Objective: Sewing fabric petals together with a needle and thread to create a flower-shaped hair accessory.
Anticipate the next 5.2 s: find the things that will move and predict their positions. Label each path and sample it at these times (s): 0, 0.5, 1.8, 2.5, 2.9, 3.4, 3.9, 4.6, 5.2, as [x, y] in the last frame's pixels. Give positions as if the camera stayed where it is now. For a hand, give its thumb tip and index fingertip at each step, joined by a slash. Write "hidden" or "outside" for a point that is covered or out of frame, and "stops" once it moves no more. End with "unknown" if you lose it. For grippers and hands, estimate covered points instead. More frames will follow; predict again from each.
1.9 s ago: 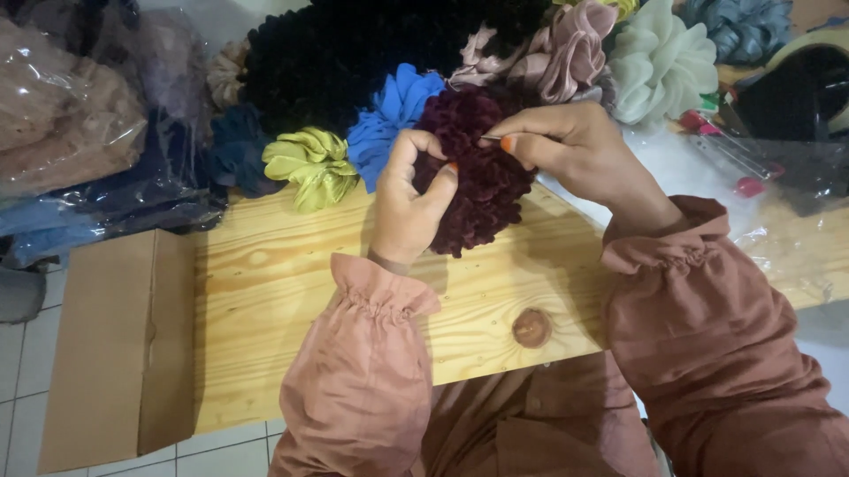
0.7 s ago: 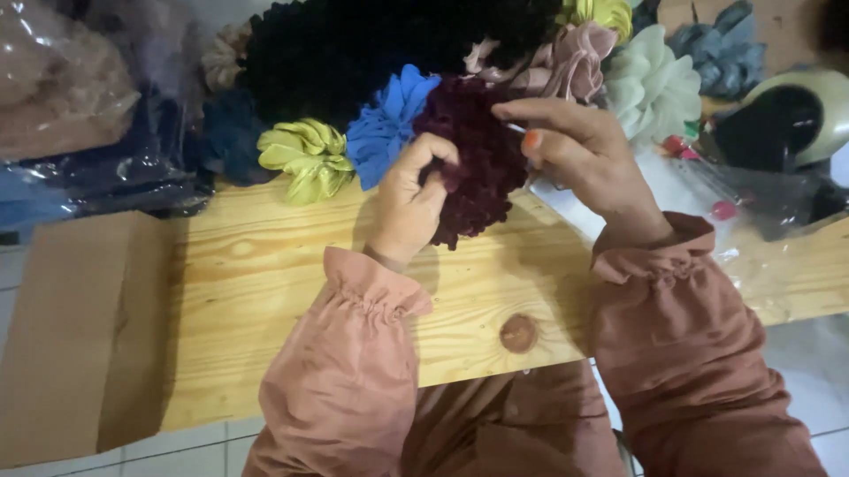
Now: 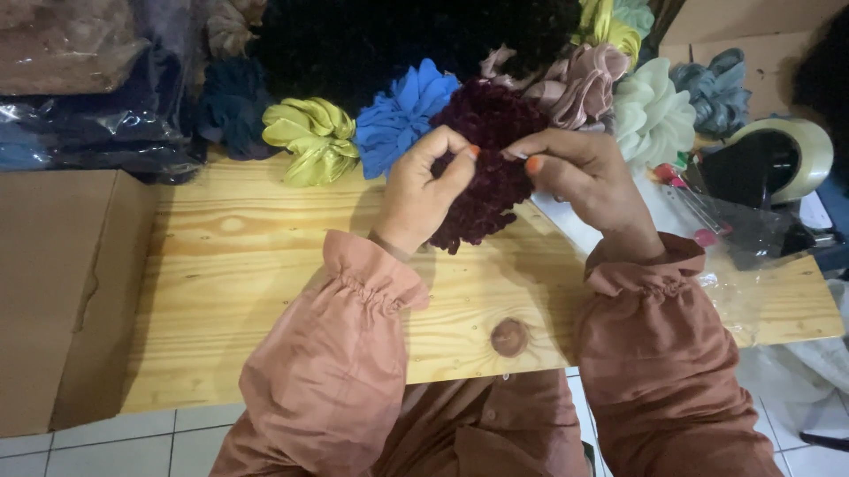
metal needle: [516, 155] [510, 156] [515, 145] [502, 171] [522, 147] [506, 170] [541, 139] [515, 141] [519, 139]
left hand: [471, 153]/[474, 157] [485, 175]/[477, 140] [465, 167]/[459, 135] [465, 152]/[466, 140] [475, 169]/[453, 143] [478, 165]/[451, 84] [481, 172]/[476, 152] [487, 179]/[486, 160] [478, 170]/[472, 149]
right hand: [531, 160]/[512, 150] [524, 162]/[498, 151] [529, 150]/[509, 147] [513, 176]/[492, 158] [539, 153]/[516, 142] [525, 175]/[503, 144] [553, 142]/[525, 129] [530, 147]/[511, 136] [536, 143]/[516, 136]

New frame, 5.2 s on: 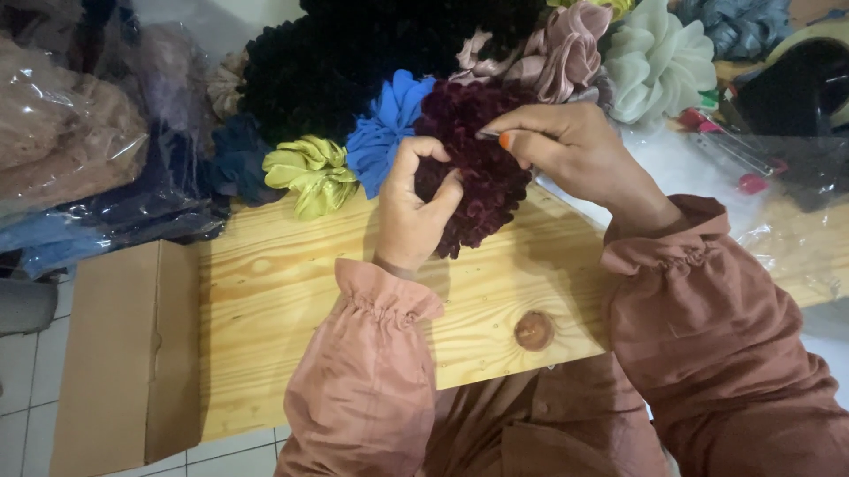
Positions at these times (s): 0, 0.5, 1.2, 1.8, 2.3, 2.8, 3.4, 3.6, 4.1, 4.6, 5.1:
maroon fabric flower: [474, 164] [470, 172] [459, 152] [459, 167] [457, 170] [454, 172] [459, 167] [461, 165] stops
metal needle: [491, 133] [477, 162] [488, 169] [475, 161] [471, 164] [471, 163] [488, 167] [494, 139] [489, 138] [485, 142] [488, 147]
left hand: [458, 172]/[445, 154] [449, 164]/[410, 109] [446, 186]/[419, 126] [435, 154]/[429, 130] [437, 146]/[427, 135] [429, 144]/[423, 135] [432, 151]/[419, 129] [440, 161]/[431, 131] [453, 157]/[443, 153] [469, 176]/[452, 151] [462, 183]/[457, 132]
right hand: [509, 133]/[488, 130] [499, 166]/[469, 145] [494, 171]/[467, 161] [488, 164]/[464, 158] [484, 170]/[464, 155] [482, 171]/[463, 154] [498, 168]/[474, 165] [510, 145]/[484, 130] [499, 142]/[478, 130] [494, 144]/[473, 136] [496, 148]/[475, 140]

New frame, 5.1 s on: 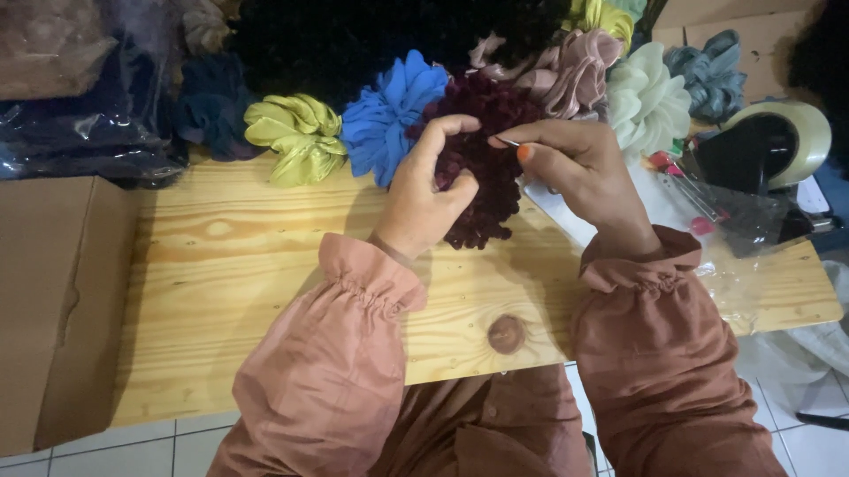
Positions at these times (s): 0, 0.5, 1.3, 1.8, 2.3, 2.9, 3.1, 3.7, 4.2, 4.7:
metal needle: [509, 142] [496, 152] [506, 143] [513, 146] [498, 154] [498, 150] [488, 151] [488, 144] [502, 150] [511, 135]
left hand: [470, 175]/[477, 122] [483, 180]/[486, 126] [496, 170]/[466, 130] [458, 153]/[451, 125] [450, 134]/[447, 119] [463, 145]/[444, 119] [458, 148]/[440, 122] [453, 143]/[436, 121] [451, 145]/[430, 110] [457, 158]/[465, 137]
right hand: [518, 144]/[496, 132] [505, 153]/[488, 143] [514, 141]/[494, 131] [521, 147]/[499, 140] [509, 161]/[492, 148] [512, 157]/[490, 152] [502, 154]/[485, 148] [498, 149]/[483, 138] [509, 151]/[491, 146] [525, 138]/[502, 127]

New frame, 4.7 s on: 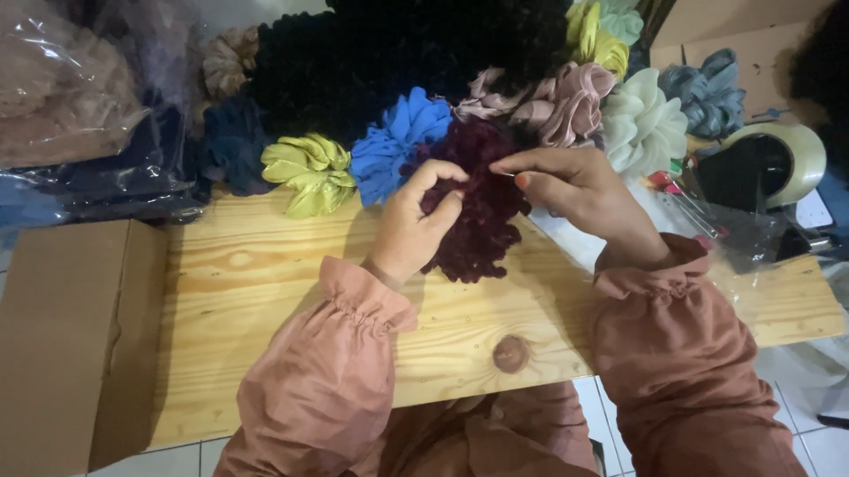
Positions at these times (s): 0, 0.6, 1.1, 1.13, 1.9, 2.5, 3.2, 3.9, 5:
left hand: [459, 193]/[466, 175] [464, 188]/[439, 184] [465, 200]/[448, 164] [465, 200]/[448, 164] [475, 206]/[484, 189] [476, 209]/[486, 194] [469, 199]/[460, 188] [478, 203]/[491, 155] [463, 198]/[473, 148]
right hand: [522, 177]/[500, 165] [507, 184]/[486, 170] [513, 179]/[493, 170] [514, 179]/[495, 170] [506, 188]/[487, 179] [509, 188]/[490, 174] [523, 183]/[504, 173] [517, 183]/[495, 169] [520, 183]/[502, 172]

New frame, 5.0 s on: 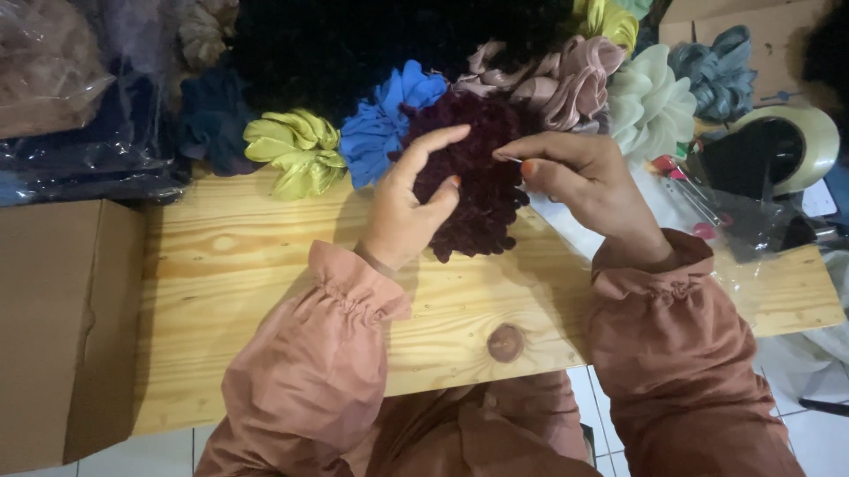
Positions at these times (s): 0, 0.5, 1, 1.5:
metal needle: [513, 159] [505, 165] [499, 189] [501, 168]
left hand: [459, 180]/[471, 126] [461, 183]/[459, 135] [471, 183]/[458, 133] [455, 183]/[451, 163]
right hand: [521, 165]/[502, 152] [519, 171]/[495, 140] [515, 185]/[488, 161] [516, 171]/[492, 152]

